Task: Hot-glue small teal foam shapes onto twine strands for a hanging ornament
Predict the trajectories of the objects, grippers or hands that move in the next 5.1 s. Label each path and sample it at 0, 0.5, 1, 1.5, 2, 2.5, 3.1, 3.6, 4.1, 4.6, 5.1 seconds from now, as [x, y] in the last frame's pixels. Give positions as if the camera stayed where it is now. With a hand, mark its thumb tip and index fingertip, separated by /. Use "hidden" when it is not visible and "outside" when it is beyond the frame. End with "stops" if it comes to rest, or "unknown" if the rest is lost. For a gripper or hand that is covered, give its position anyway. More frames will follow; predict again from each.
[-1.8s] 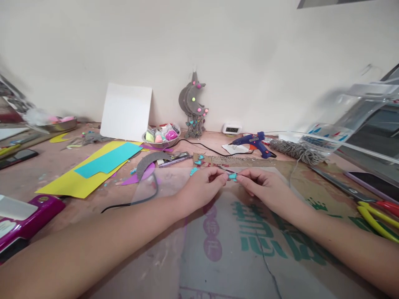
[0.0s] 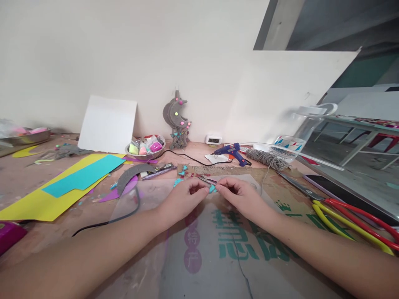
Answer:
small teal foam shape: [212, 189] [211, 186] [214, 184] [225, 176] [215, 185] [212, 190] [211, 190] [210, 187] [212, 189] [211, 186] [205, 181]
grey twine strand: [214, 185] [215, 185] [211, 184] [219, 176] [211, 183] [213, 187] [214, 187] [214, 187] [215, 188] [214, 184] [214, 182]
left hand: [209, 189]/[211, 196] [213, 190]/[211, 193] [209, 194]/[214, 182] [199, 176]/[203, 186] [208, 185]/[208, 189] [210, 187]/[210, 195] [209, 190]/[209, 198] [209, 186]/[207, 194] [210, 188]/[208, 196] [210, 185]/[205, 194] [204, 179]/[201, 187]
right hand: [216, 185]/[217, 193] [215, 185]/[215, 192] [218, 180]/[221, 191] [230, 174]/[235, 189] [218, 181]/[221, 191] [215, 187]/[216, 195] [216, 186]/[215, 193] [213, 191]/[211, 193] [212, 191]/[214, 195] [213, 191]/[210, 183] [226, 180]/[226, 190]

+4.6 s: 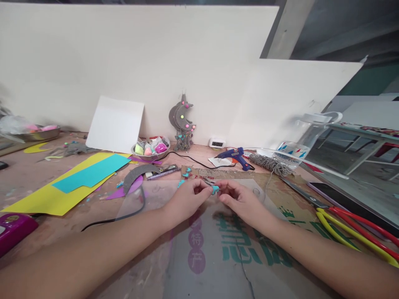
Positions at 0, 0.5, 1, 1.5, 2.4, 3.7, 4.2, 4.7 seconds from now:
left hand: [215, 188]/[210, 197] [209, 182]/[206, 190] [209, 184]/[206, 191] stops
right hand: [218, 194]/[214, 186] [231, 184]/[231, 194] [229, 185]/[227, 189] [233, 183]/[232, 196] [221, 188]/[214, 189] [234, 180]/[233, 186] [241, 178]/[228, 169] [222, 187]/[214, 180]

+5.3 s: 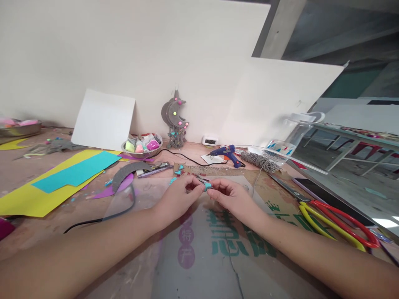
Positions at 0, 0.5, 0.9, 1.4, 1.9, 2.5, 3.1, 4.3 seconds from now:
small teal foam shape: [207, 186] [209, 189] [203, 182] [202, 182] [203, 182] [202, 182] [207, 187] [199, 171]
blue hot glue gun: [226, 152] [226, 152] [226, 152] [226, 152] [225, 152] [243, 153] [236, 177] [230, 190]
left hand: [205, 186]/[203, 193] [205, 189]/[204, 196] [201, 183]/[199, 189] [200, 182]/[198, 188] [202, 183]/[198, 190] [201, 184]/[198, 191] [204, 189]/[203, 196] [200, 178]/[200, 183]
right hand: [207, 189]/[206, 187] [207, 189]/[211, 194] [215, 186]/[214, 165] [234, 160]/[235, 164] [223, 157]/[225, 155] [234, 159]/[232, 160] [227, 183]/[215, 182] [217, 198]/[208, 190]

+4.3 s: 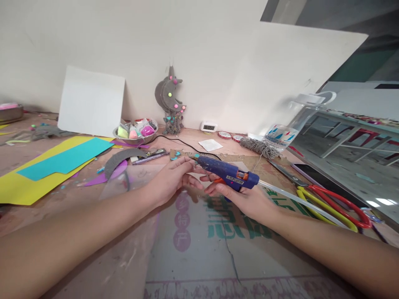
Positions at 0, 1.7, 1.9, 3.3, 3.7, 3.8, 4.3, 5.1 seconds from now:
right hand: [215, 183]/[205, 175] [224, 179]/[224, 175] [222, 180]/[224, 174] [223, 178]/[225, 183] [223, 179]/[225, 178] [223, 178]/[225, 179] [224, 179]/[226, 178] [224, 178]/[228, 183]

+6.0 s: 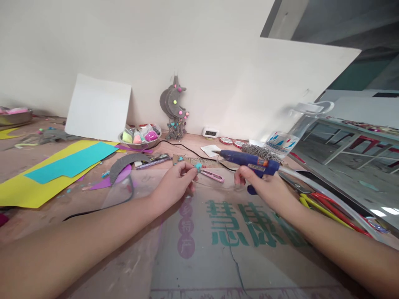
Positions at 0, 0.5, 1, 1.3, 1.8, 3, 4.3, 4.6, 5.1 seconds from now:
small teal foam shape: [199, 166] [201, 169] [201, 169] [202, 170] [203, 173] [205, 175] [204, 172] [207, 175] [205, 180]
grey twine strand: [206, 185] [205, 184] [205, 185] [205, 182] [208, 175] [209, 178] [213, 173] [210, 176] [209, 181]
blue hot glue gun: [251, 164] [229, 141] [229, 146] stops
left hand: [199, 168]/[196, 176] [201, 169]/[196, 175] [200, 170]/[196, 177] [202, 172]/[198, 178] [203, 175]/[198, 181] [203, 177]/[200, 182] [205, 174]/[199, 180] [207, 177]/[202, 183] [208, 184]/[201, 192]
right hand: [240, 168]/[238, 180] [225, 146]/[229, 147] [232, 157]/[235, 154] [208, 179]/[213, 175] [212, 177]/[207, 177] [210, 182]/[209, 182] [219, 173]/[220, 175] [209, 181]/[208, 182] [211, 181]/[209, 183]

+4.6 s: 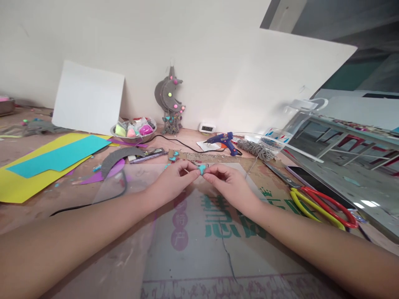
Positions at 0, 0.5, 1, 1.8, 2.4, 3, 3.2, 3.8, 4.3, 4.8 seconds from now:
small teal foam shape: [202, 169] [200, 174] [203, 174] [205, 175] [205, 177] [203, 179] [203, 180] [203, 173] [206, 173] [204, 177]
left hand: [202, 171]/[197, 177] [203, 178]/[196, 186] [205, 179]/[200, 178] [202, 171]/[199, 182] [205, 178]/[205, 178] [201, 181]/[199, 185] [201, 182]/[200, 187] [202, 175]/[197, 181] [204, 172]/[204, 174] [202, 171]/[200, 177]
right hand: [204, 174]/[203, 176] [206, 174]/[204, 177] [207, 172]/[207, 178] [209, 173]/[211, 180] [209, 174]/[211, 180] [207, 176]/[203, 175] [206, 177]/[204, 179] [210, 170]/[208, 172] [211, 170]/[212, 177] [209, 173]/[209, 179]

